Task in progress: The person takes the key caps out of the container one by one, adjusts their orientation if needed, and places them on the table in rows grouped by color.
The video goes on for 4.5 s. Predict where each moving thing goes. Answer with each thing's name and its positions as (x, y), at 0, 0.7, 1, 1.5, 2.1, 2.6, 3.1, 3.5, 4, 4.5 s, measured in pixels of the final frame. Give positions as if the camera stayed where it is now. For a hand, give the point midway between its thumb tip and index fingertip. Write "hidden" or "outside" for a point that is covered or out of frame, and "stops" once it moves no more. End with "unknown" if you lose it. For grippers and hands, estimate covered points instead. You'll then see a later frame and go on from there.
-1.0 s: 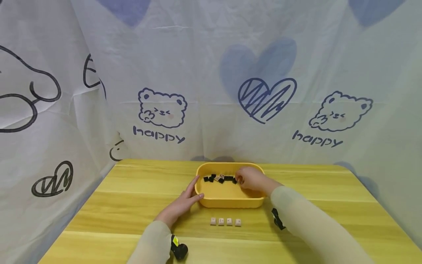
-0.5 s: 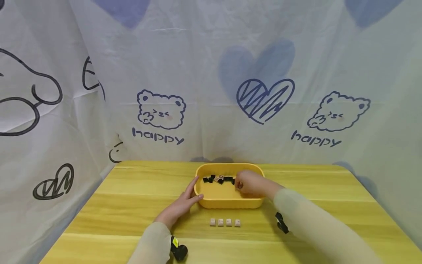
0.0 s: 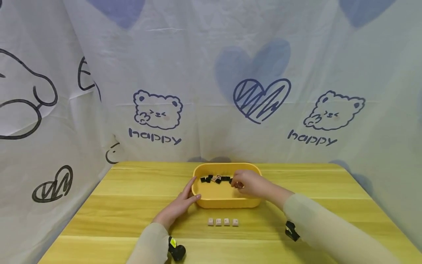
pink keycap: (236, 185) (241, 199) (244, 208) (246, 218) (244, 221) stops
right hand: (232, 185) (235, 198) (239, 205) (241, 215) (238, 218) (238, 218) (239, 219) (240, 219) (239, 219) (236, 207)

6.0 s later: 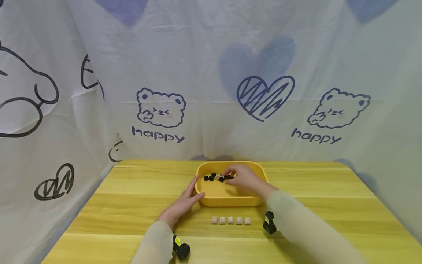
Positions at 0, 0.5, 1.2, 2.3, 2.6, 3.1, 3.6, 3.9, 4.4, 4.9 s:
pink keycap: (222, 175) (221, 176) (224, 180) (239, 187) (241, 189) (249, 199) (253, 216) (255, 219) stops
right hand: (222, 176) (219, 179) (221, 181) (233, 186) (237, 189) (245, 198) (249, 214) (251, 217) stops

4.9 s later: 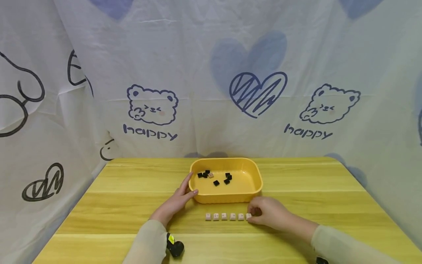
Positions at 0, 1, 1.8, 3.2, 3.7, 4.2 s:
right hand: (245, 213) (246, 211) (229, 190) (212, 178) (209, 180) (209, 181)

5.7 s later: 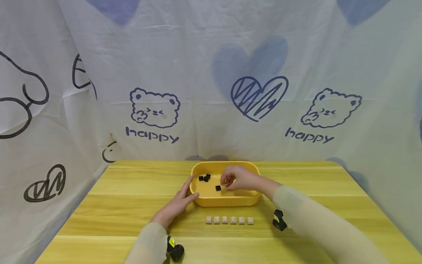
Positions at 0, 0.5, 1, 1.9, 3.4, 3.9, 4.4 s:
pink keycap: (224, 185) (233, 188) (249, 192) (261, 208) (258, 220) stops
right hand: (222, 184) (231, 189) (243, 192) (256, 206) (255, 216) (255, 209) (241, 190)

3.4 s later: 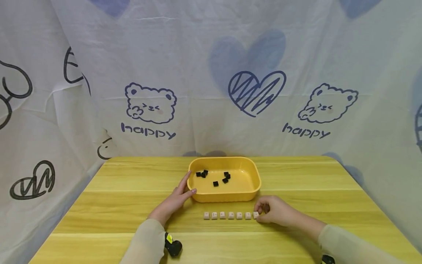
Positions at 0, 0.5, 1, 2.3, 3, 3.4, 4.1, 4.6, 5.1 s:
black keycap: (216, 183) (216, 183) (216, 183) (216, 183) (216, 185) (215, 175) (218, 182) (217, 205) (207, 216)
right hand: (252, 211) (252, 204) (239, 186) (211, 183) (212, 184) (211, 174) (214, 181) (214, 202) (205, 214)

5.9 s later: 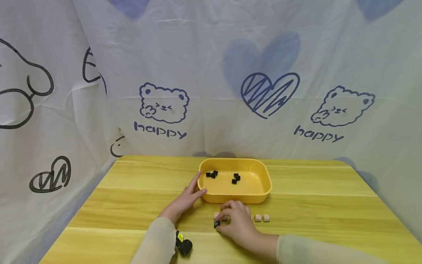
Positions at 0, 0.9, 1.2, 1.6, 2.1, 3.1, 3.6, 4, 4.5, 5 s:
right hand: (214, 221) (215, 221) (218, 218) (227, 200) (235, 181) (234, 179) (234, 182) (234, 183) (232, 180) (234, 178)

